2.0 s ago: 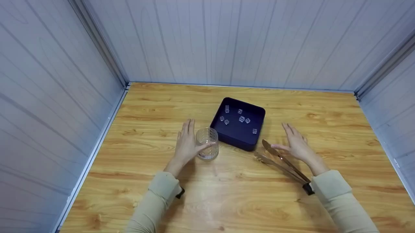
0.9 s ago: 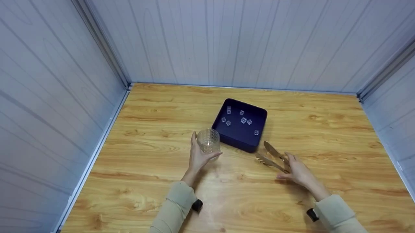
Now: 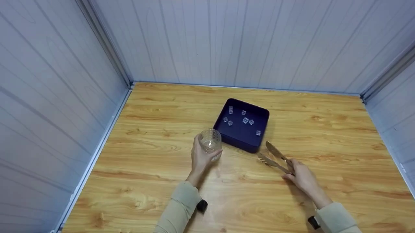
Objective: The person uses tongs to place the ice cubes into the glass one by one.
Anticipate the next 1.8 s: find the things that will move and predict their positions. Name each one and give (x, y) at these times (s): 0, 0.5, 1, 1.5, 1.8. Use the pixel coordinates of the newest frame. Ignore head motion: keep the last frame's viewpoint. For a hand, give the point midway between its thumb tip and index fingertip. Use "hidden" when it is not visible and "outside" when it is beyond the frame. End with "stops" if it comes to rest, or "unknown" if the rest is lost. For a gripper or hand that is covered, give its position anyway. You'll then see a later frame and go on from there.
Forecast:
clear textured glass: (211, 144) (213, 145) (218, 147) (222, 150) (224, 151)
metal tongs: (289, 168) (293, 169) (299, 167) (300, 161) (295, 152)
left hand: (209, 140) (211, 143) (216, 145) (220, 148) (222, 148)
right hand: (283, 168) (286, 167) (289, 164) (291, 158) (287, 149)

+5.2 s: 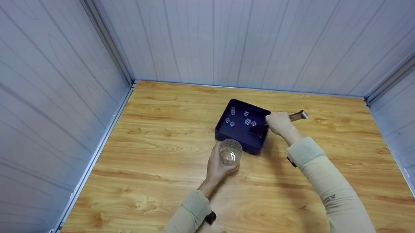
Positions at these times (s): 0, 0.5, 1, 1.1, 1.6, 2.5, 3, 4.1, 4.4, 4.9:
metal tongs: (278, 122) (278, 123) (280, 125) (282, 125) (284, 129) (274, 145) (266, 154) (264, 155) (265, 155) (269, 149)
clear ice cube: (259, 135) (259, 135) (257, 132) (256, 131) (254, 128) (241, 138) (233, 148) (230, 157) stops
right hand: (271, 124) (271, 126) (272, 127) (271, 126) (273, 126) (265, 142) (257, 150) (255, 153) (257, 151) (263, 147)

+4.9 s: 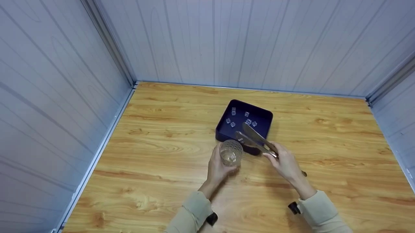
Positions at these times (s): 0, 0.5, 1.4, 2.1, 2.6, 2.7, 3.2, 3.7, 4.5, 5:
metal tongs: (270, 150) (274, 143) (273, 134) (271, 132) (271, 130) (271, 130) (270, 131) (270, 130) (272, 131) (275, 132)
right hand: (264, 148) (269, 141) (269, 132) (267, 130) (266, 129) (266, 129) (265, 130) (265, 129) (267, 130) (269, 130)

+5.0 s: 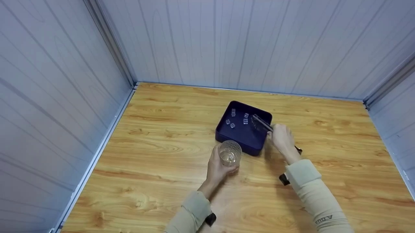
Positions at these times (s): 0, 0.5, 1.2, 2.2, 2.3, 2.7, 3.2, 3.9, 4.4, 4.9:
metal tongs: (274, 133) (278, 135) (276, 145) (266, 160) (265, 161) (263, 162) (264, 159) (270, 147) (271, 141) (270, 137)
clear ice cube: (254, 124) (255, 124) (249, 131) (234, 149) (233, 150) (231, 153) hidden hidden hidden hidden
right hand: (268, 131) (271, 135) (267, 143) (254, 156) (254, 157) (252, 160) (254, 155) (263, 143) (264, 137) (263, 136)

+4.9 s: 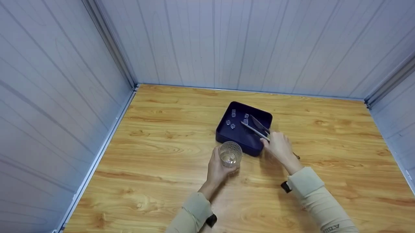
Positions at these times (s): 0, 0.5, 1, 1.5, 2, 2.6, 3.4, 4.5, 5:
metal tongs: (270, 137) (267, 134) (264, 131) (263, 129) (263, 128) (263, 129) (265, 130) (268, 136) (266, 147)
clear ice cube: (246, 121) (246, 121) (246, 121) (246, 121) (246, 121) (245, 123) (245, 122) (242, 125) (235, 133)
right hand: (263, 136) (261, 133) (258, 130) (257, 129) (255, 129) (256, 128) (259, 128) (260, 136) (256, 144)

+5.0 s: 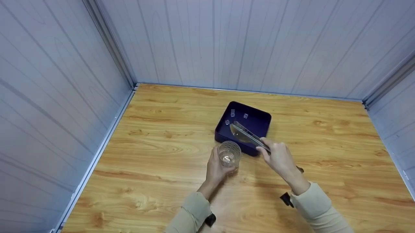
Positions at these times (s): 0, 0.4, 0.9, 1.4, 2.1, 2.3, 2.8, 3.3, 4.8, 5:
metal tongs: (265, 146) (263, 156) (263, 160) (262, 160) (267, 151) (269, 145) (272, 134) (275, 129) (266, 123) (265, 123)
clear ice cube: (235, 133) (231, 143) (231, 150) (226, 157) hidden hidden hidden hidden hidden hidden
right hand: (255, 144) (253, 151) (252, 157) (252, 158) (258, 147) (259, 142) (265, 130) (267, 126) (258, 124) (257, 123)

